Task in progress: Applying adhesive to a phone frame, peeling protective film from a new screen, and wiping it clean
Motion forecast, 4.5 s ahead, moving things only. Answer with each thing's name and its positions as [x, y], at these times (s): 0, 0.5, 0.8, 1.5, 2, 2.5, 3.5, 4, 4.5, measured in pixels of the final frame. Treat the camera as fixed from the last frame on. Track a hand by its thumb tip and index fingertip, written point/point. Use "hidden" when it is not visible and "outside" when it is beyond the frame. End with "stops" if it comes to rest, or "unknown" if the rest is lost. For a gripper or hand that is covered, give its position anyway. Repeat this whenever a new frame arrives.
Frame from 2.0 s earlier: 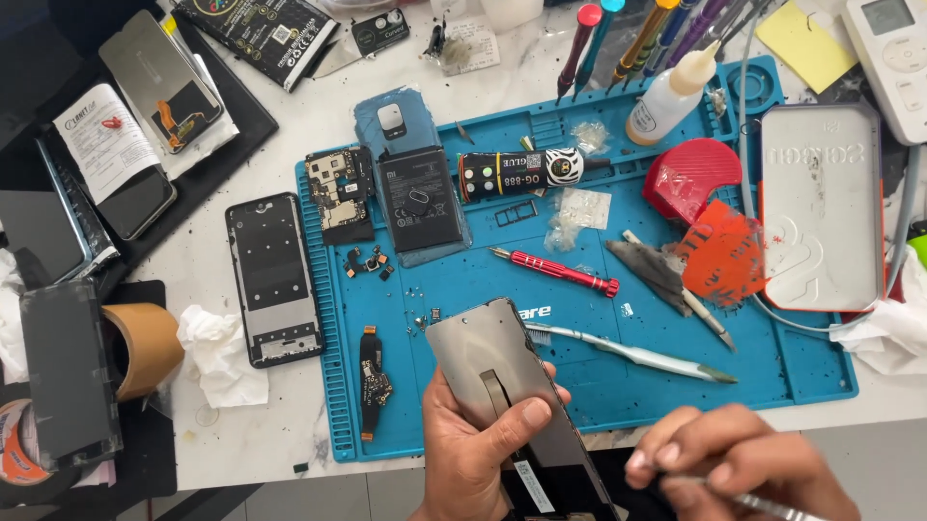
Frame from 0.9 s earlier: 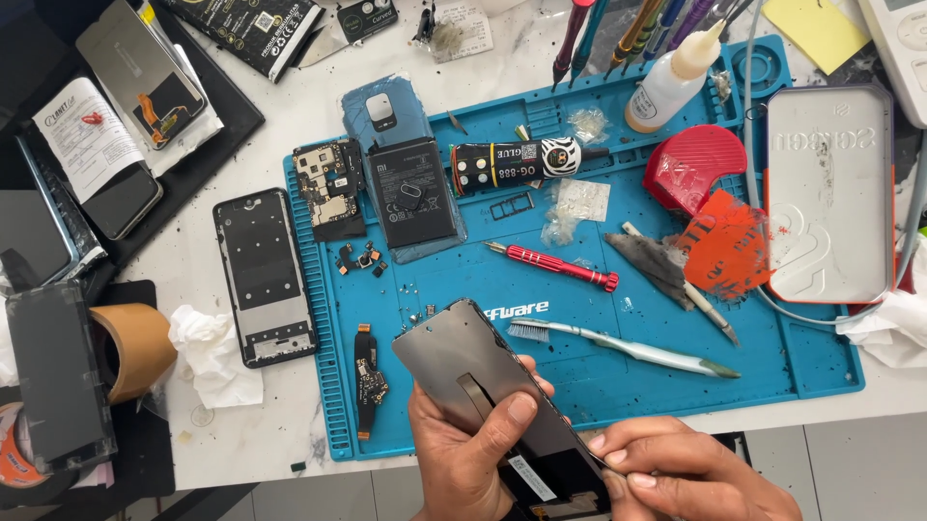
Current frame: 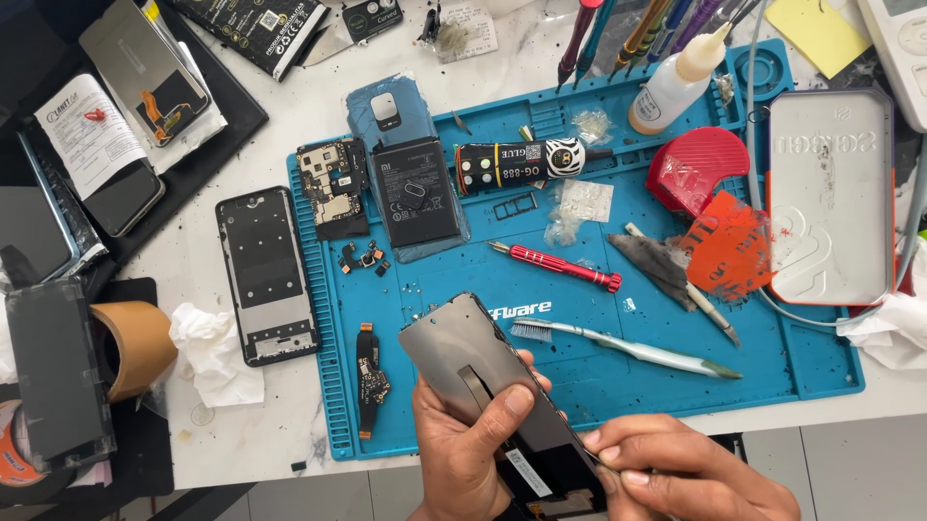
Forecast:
phone screen panel: [500, 402] [496, 398] [504, 400] [496, 394] [462, 383] [489, 378] [498, 372] stops
metal spatula tool: [603, 462] [603, 466] [603, 463] [716, 492] [646, 284] [639, 275] stops
plastic squeeze bottle: [672, 87] [672, 87] [672, 87] [672, 87] [672, 87] [672, 87] [760, 427] [743, 407] [771, 400]
left hand: [527, 389]/[495, 345] [515, 380]/[476, 321] [528, 384]/[495, 328] [515, 373]/[493, 330] [471, 358]/[440, 313] [501, 353]/[470, 304] [514, 352]/[483, 306] stops
right hand: [613, 516]/[620, 478] [600, 491]/[629, 478] [602, 506]/[622, 476] [632, 470]/[656, 462] [676, 351]/[678, 324] [685, 196]/[706, 168] [718, 420]/[713, 353] [699, 383]/[690, 348] [734, 398]/[709, 341]

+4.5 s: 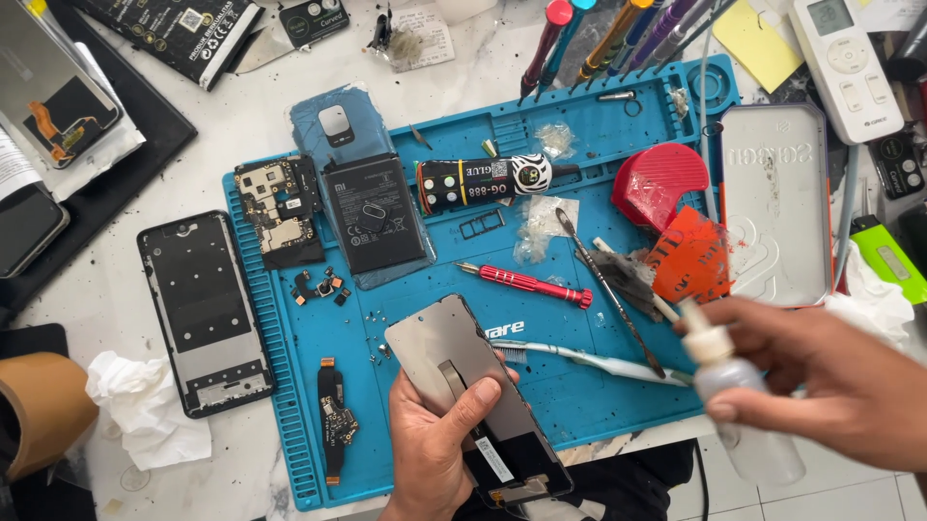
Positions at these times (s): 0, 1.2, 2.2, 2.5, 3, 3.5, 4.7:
phone screen panel: [477, 401] [487, 399] [525, 433] [491, 428] [482, 421] [469, 414] [486, 432]
plastic squeeze bottle: [743, 410] [621, 103] stops
dirty gray wiping cloth: [626, 278] [658, 261] [576, 401] [575, 455] [564, 457] [554, 448] [578, 483]
pale stick: [658, 301] [624, 254] [651, 242] stops
left hand: [491, 378]/[454, 329] [512, 381]/[475, 332] [577, 430]/[562, 381] [530, 416]/[526, 412] [521, 410]/[517, 401] [508, 399]/[496, 384] [535, 428]/[515, 388]
right hand: [708, 409]/[680, 352] [672, 287]/[692, 298] [584, 393]/[584, 396] [575, 465]/[580, 467] [572, 463]/[572, 463] [551, 468]/[556, 460] [589, 494]/[623, 465]

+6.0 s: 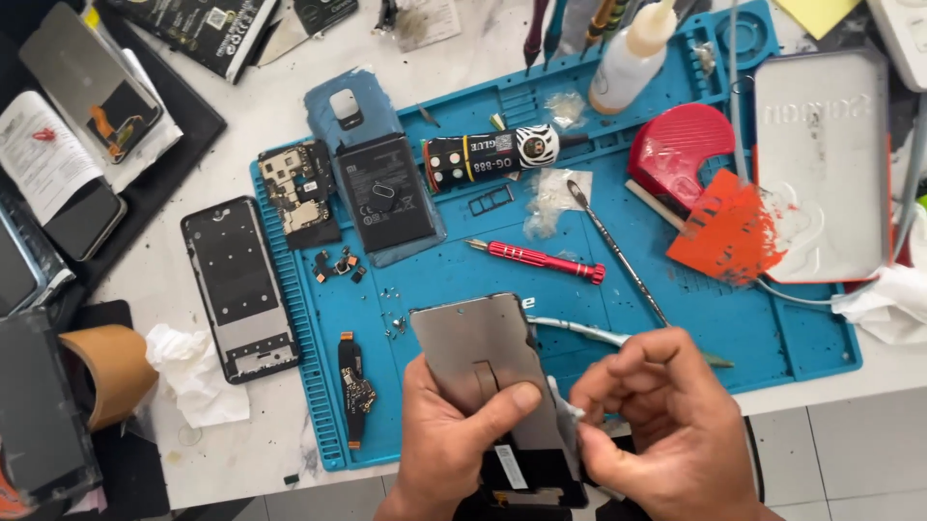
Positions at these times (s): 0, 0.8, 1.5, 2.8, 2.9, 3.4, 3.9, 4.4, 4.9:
phone screen panel: [497, 397] [498, 392] [523, 401] [521, 398] [517, 392] [495, 394] [502, 410] [496, 404] [500, 395]
dirty gray wiping cloth: [566, 415] [570, 406] [583, 390] [600, 392] [593, 392] [597, 403] [596, 407] [595, 426] [636, 428]
left hand: [532, 382]/[527, 360] [534, 380]/[531, 350] [557, 385]/[542, 351] [564, 384]/[557, 367] [552, 377]/[546, 363] [533, 376]/[517, 358] [556, 404]/[547, 390] [529, 383]/[522, 375] [513, 371]/[495, 333]
right hand: [576, 430]/[616, 375] [581, 417]/[621, 358] [588, 391]/[636, 362] [597, 415]/[643, 390] [593, 414]/[638, 396] [600, 425]/[636, 393] [607, 427]/[637, 391] [603, 451]/[629, 414] [662, 404]/[634, 371]

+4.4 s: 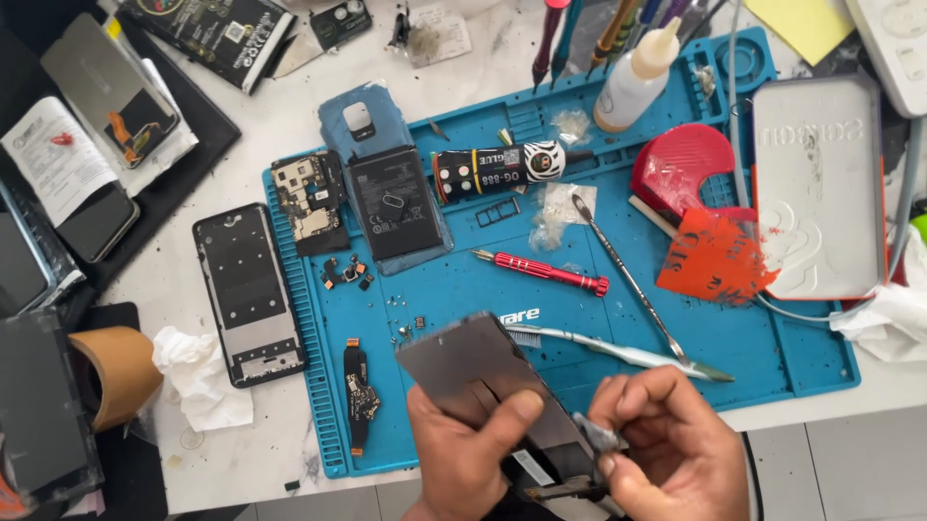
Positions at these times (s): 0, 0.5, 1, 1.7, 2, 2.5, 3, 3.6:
phone screen panel: [500, 410] [503, 401] [507, 413] [504, 419] [495, 414] [408, 400] [461, 427] [520, 446]
dirty gray wiping cloth: [597, 434] [636, 437] [606, 451] [599, 425] [564, 422] [541, 412] [563, 418] [604, 402]
left hand: [532, 390]/[525, 382] [517, 378]/[498, 340] [539, 398]/[528, 380] [537, 411]/[537, 366] [519, 398]/[513, 376] [412, 386]/[408, 352] [494, 428]/[496, 363] [556, 473]/[561, 428]
right hand: [604, 459]/[631, 423] [663, 414]/[635, 381] [658, 461]/[618, 444] [675, 423]/[642, 443] [593, 468]/[593, 452] [587, 416]/[596, 409] [573, 433]/[583, 431] [583, 421]/[610, 400]

